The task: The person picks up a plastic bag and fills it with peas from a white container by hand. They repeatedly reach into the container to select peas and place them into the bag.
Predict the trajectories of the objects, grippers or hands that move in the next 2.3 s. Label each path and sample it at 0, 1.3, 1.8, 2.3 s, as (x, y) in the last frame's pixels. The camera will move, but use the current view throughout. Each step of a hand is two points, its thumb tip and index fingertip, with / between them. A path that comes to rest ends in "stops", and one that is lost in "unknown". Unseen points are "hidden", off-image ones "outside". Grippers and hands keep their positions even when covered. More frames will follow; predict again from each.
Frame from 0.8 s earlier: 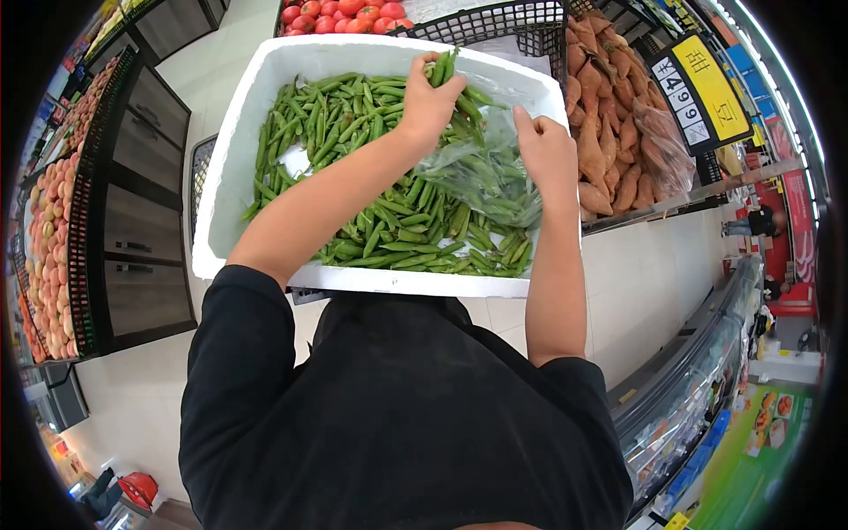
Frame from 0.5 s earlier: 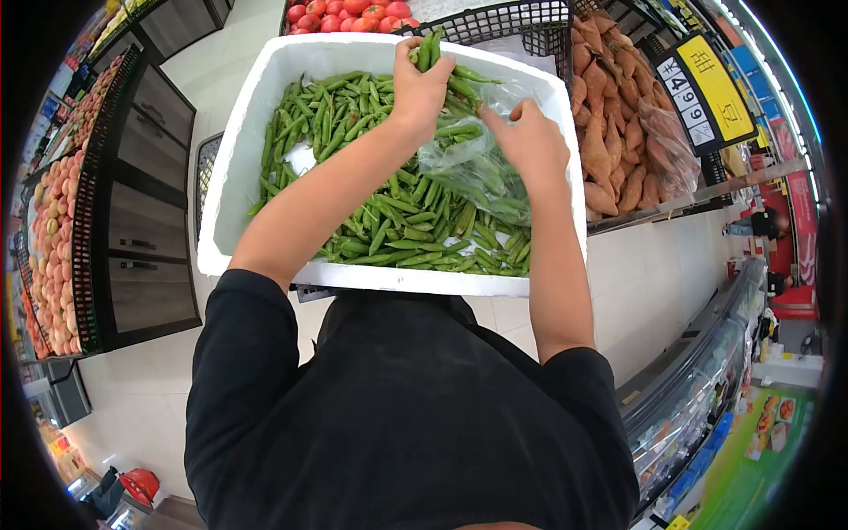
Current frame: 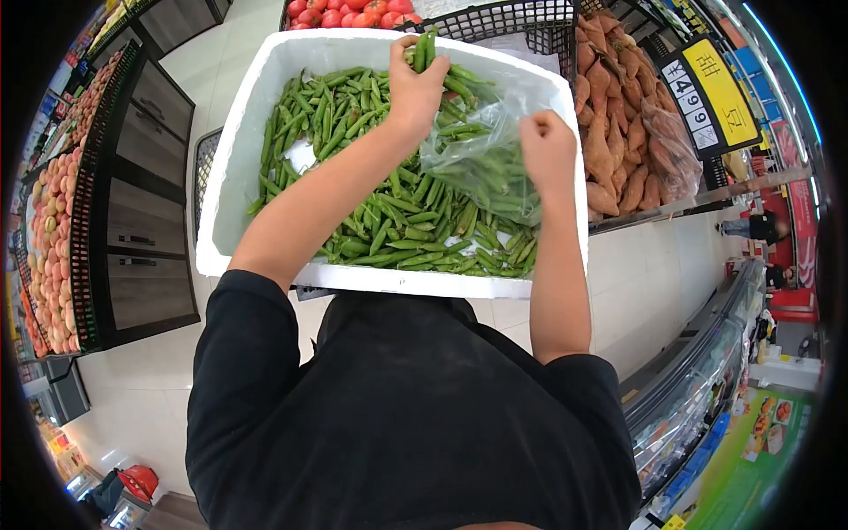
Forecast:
clear plastic bag of pea pods: (486, 155) (492, 145) stops
left hand: (451, 59)/(427, 44) (360, 197)/(372, 141) (361, 221)/(377, 172) (360, 234)/(392, 196)
right hand: (528, 123)/(529, 130) (566, 189)/(565, 199) stops

